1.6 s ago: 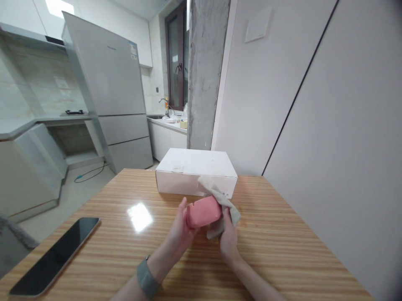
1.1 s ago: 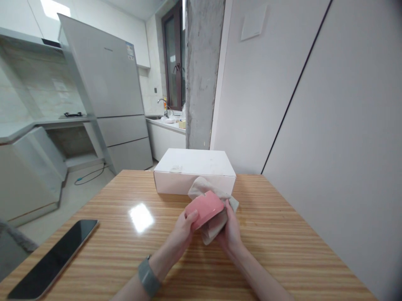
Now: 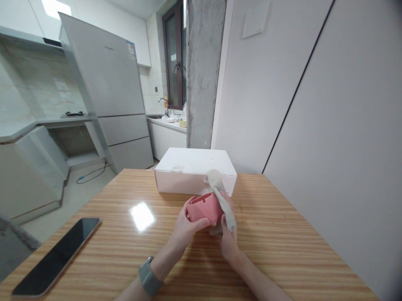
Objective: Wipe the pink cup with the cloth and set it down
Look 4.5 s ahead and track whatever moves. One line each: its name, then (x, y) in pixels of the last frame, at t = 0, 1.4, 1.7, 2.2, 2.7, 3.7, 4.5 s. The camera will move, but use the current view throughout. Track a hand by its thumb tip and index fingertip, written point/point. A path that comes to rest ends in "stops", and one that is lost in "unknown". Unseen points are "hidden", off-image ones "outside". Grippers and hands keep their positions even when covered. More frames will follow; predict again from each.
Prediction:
pink faceted cup: (204, 210) (192, 211) (191, 210) (194, 197) (210, 211) (239, 216) (265, 213)
light grey cloth: hidden (212, 210) (209, 203) (207, 217) (217, 214) (286, 272) (294, 272)
left hand: (209, 218)/(196, 195) (195, 204)/(209, 204) (191, 203)/(206, 201) (202, 209)/(187, 190) (216, 234)/(199, 194) (249, 237)/(227, 200) (278, 231)/(256, 198)

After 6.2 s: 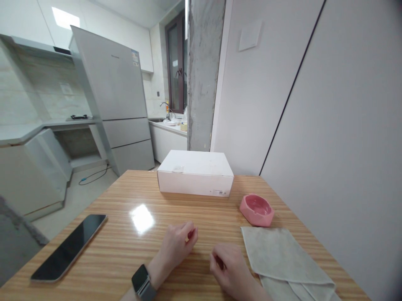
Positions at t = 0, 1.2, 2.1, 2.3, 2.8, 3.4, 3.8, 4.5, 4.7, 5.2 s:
pink faceted cup: (257, 210) (257, 210) (257, 210) (257, 210) (257, 209) (257, 209) (253, 209) (202, 221) (192, 209) (184, 204)
left hand: (194, 228)/(192, 238) (189, 223)/(186, 234) (188, 222)/(185, 234) (188, 222)/(184, 233) (188, 224)/(185, 235) (188, 223)/(185, 235) (191, 224)/(188, 235) (195, 211)/(193, 205) (185, 203)/(184, 199) (177, 200)/(175, 196)
right hand: (213, 257)/(216, 268) (212, 251)/(216, 263) (224, 238)/(225, 251) (253, 217)/(255, 222) (254, 214)/(272, 199) (254, 212)/(264, 201) (251, 214)/(262, 199) (240, 227)/(243, 208) (288, 238)/(291, 231) (298, 244)/(302, 243)

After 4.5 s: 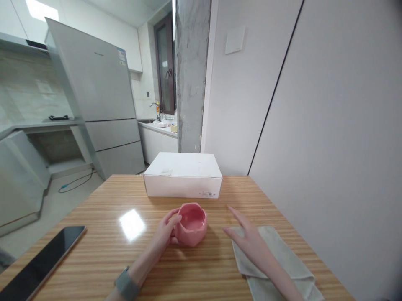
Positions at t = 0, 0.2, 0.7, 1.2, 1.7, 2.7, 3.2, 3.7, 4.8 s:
pink faceted cup: (191, 224) (180, 213) (172, 208) (146, 207) (144, 209) stops
light grey cloth: (273, 262) (273, 262) (273, 262) (273, 262) (268, 260) (166, 272) (110, 272) (105, 272) (105, 272)
left hand: (182, 214)/(182, 209) (173, 207)/(172, 203) (165, 204)/(163, 200) (137, 205)/(137, 201) (143, 220)/(141, 203) (146, 255)/(145, 234) (98, 253)/(105, 239) (184, 262)/(184, 272) (179, 263)/(181, 270)
right hand: (227, 228)/(230, 208) (273, 235)/(277, 228) (282, 240)/(286, 239) (282, 246)/(287, 250) (288, 258)/(292, 266) (128, 299)/(127, 286) (216, 247)/(211, 241) (194, 257)/(195, 270) (194, 261)/(197, 274)

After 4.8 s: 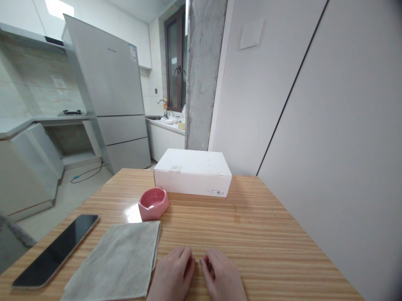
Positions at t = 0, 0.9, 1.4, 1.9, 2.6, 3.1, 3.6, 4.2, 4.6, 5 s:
left hand: (188, 258)/(190, 265) (188, 258)/(190, 266) (188, 257)/(190, 265) (192, 262)/(191, 269) (192, 265)/(192, 271) (195, 263)/(191, 271) (193, 261)/(191, 269) (192, 267)/(192, 270) (193, 264)/(199, 258) (194, 262)/(200, 263)

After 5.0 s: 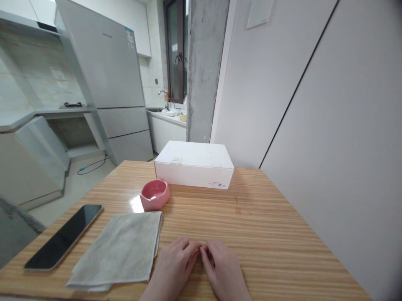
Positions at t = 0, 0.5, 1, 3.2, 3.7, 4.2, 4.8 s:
pink faceted cup: (155, 195) (155, 193) (176, 191) (197, 195) (197, 195) (197, 195) (204, 196)
light grey cloth: (122, 250) (122, 250) (122, 250) (151, 270) (176, 258) (201, 221) (220, 193)
left hand: (194, 251)/(200, 252) (159, 202)/(146, 179) (179, 199)/(172, 180) (150, 294)/(170, 269) (157, 271)/(170, 244) (206, 221)/(202, 194) (209, 207)/(199, 181)

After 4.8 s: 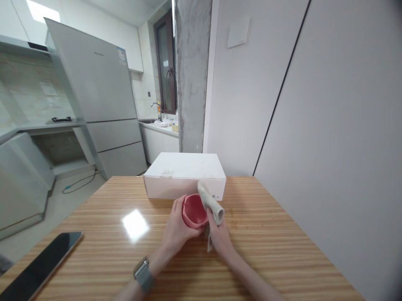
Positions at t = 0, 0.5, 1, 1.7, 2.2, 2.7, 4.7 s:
pink faceted cup: (195, 212) (189, 236) (190, 230) (192, 220) (192, 227) (190, 230) (197, 226)
light grey cloth: (211, 209) (204, 225) (199, 232) (209, 221) (209, 226) (209, 230) hidden
left hand: (202, 225)/(190, 196) (194, 207)/(200, 204) unknown
right hand: (210, 209)/(209, 201) (205, 241)/(198, 222) (193, 266)/(180, 235) (199, 247)/(190, 228) (199, 255)/(192, 233) (198, 256)/(192, 239) unknown

